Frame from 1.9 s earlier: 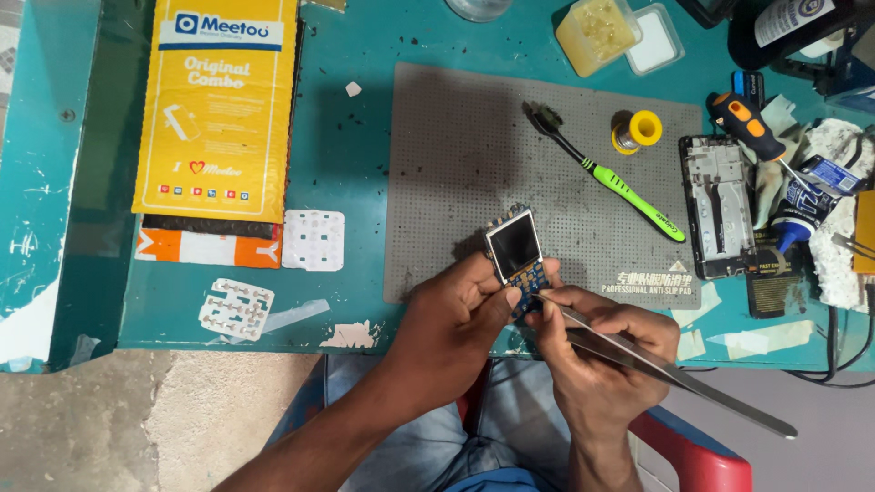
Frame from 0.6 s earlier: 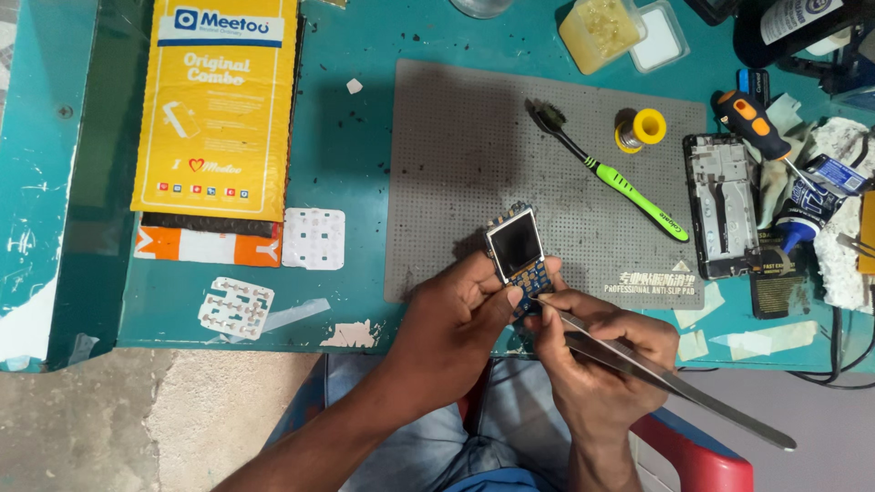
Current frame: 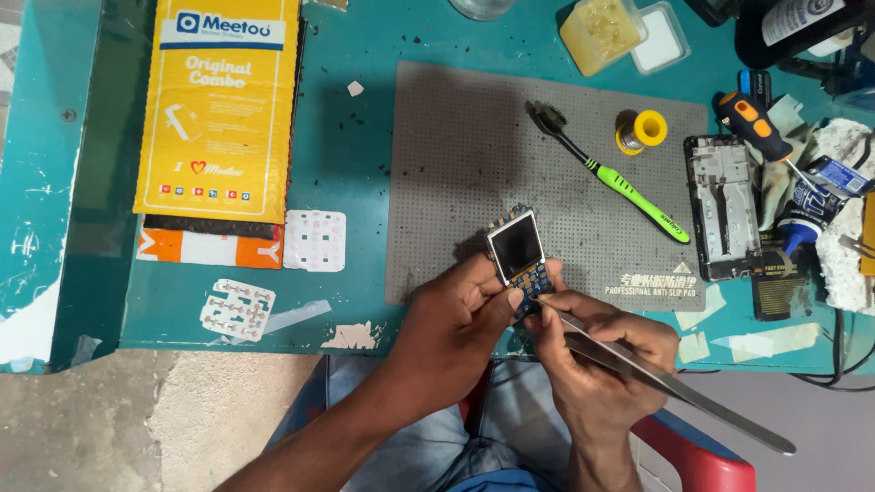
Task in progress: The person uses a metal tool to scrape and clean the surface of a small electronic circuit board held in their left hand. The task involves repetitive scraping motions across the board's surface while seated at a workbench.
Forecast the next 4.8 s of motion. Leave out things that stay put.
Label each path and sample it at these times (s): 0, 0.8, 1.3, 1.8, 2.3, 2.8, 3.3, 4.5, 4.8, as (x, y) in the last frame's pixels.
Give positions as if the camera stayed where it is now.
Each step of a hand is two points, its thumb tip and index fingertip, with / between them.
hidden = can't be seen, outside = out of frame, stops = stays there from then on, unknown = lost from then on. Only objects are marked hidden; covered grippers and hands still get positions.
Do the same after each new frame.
long metal tweezers: (658, 376) (660, 374) (659, 373) (659, 370) (687, 361) (718, 353) (699, 349) (684, 371) (682, 372)
right hand: (546, 313)/(604, 318) (547, 314)/(608, 318) (546, 313)/(605, 318) (547, 312)/(604, 317) (579, 306)/(638, 315) (612, 318)/(661, 324) (608, 324)/(657, 327) (578, 309)/(646, 327) (575, 310)/(645, 329)

